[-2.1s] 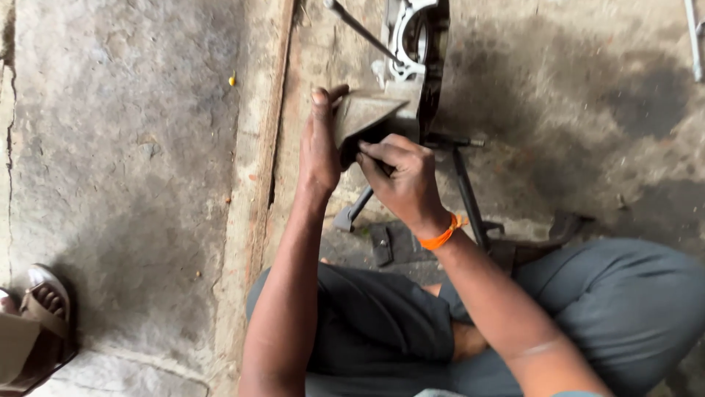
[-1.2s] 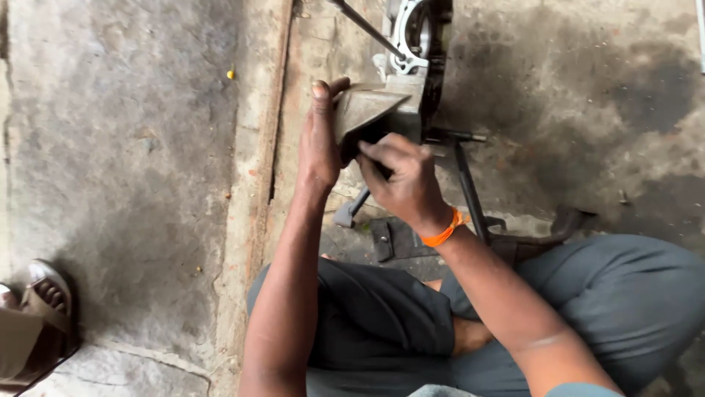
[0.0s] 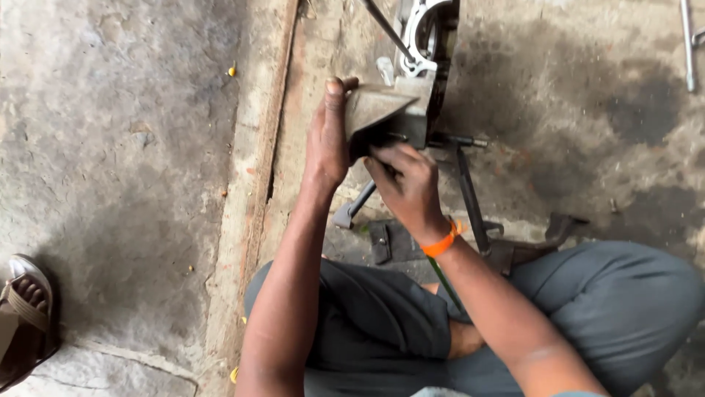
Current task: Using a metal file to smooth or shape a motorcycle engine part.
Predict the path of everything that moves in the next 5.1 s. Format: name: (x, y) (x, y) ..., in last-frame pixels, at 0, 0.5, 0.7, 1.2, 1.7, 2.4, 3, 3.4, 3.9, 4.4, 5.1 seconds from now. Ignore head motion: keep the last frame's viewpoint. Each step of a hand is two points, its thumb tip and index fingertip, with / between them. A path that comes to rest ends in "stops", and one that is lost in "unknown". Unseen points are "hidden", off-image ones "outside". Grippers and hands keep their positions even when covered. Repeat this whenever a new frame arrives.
green and black hacksaw blade: (435, 267) (428, 263) (428, 260) (428, 253) (436, 252) (445, 264) (425, 265) (412, 267) (395, 268) (397, 267) (415, 268)
left hand: (330, 84)/(356, 84) (332, 88)/(357, 86) (332, 87)/(357, 86) (332, 85)/(358, 85) (332, 84)/(358, 87) (332, 85)/(357, 86) (329, 83)/(356, 86) (324, 88)/(357, 84) (316, 88)/(354, 82) stops
right hand: (370, 160)/(371, 150) (368, 155)/(364, 145) (368, 158)/(364, 150) (376, 158)/(369, 151) (374, 152)/(367, 143) (374, 155)/(369, 150) (369, 155)/(366, 152) (356, 164)/(351, 155) stops

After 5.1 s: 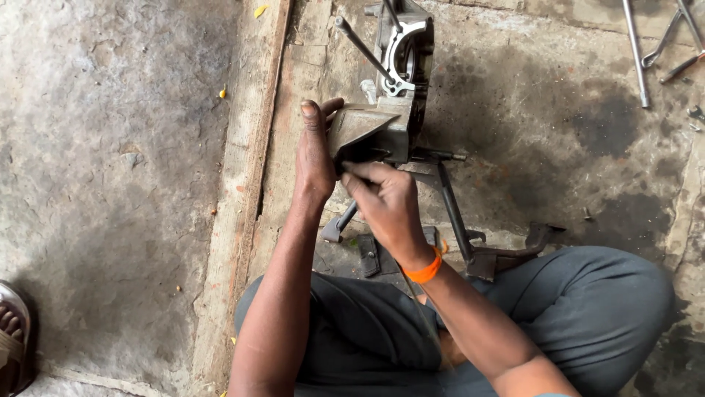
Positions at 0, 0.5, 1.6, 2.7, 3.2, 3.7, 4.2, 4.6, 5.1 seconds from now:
green and black hacksaw blade: (403, 276) (401, 274) (405, 289) (489, 198) (464, 202) (462, 200) (462, 195) (465, 193) (470, 184)
right hand: (345, 178)/(342, 170) (343, 175)/(341, 167) (348, 179)/(348, 165) (377, 158)/(376, 150) (369, 163)/(369, 162) (367, 163)/(367, 164) (365, 166)/(366, 168) (368, 162)/(368, 163) (364, 166)/(362, 167)

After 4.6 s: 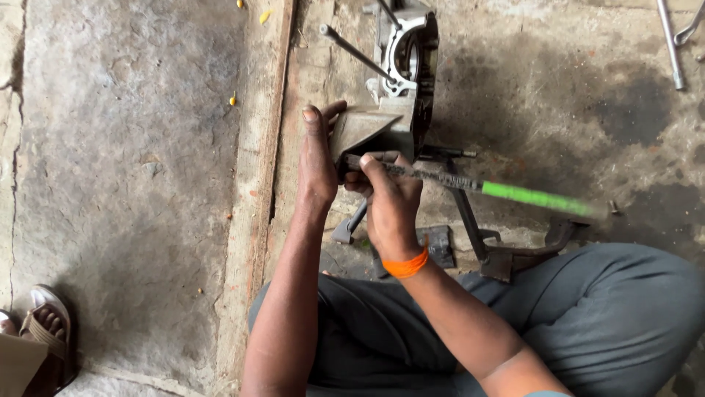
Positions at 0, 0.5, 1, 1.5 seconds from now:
green and black hacksaw blade: (471, 185) (475, 175) (467, 173) (483, 220)
right hand: (367, 159)/(368, 159) (363, 163)/(361, 165) (366, 159)/(365, 159) (356, 171)/(359, 174)

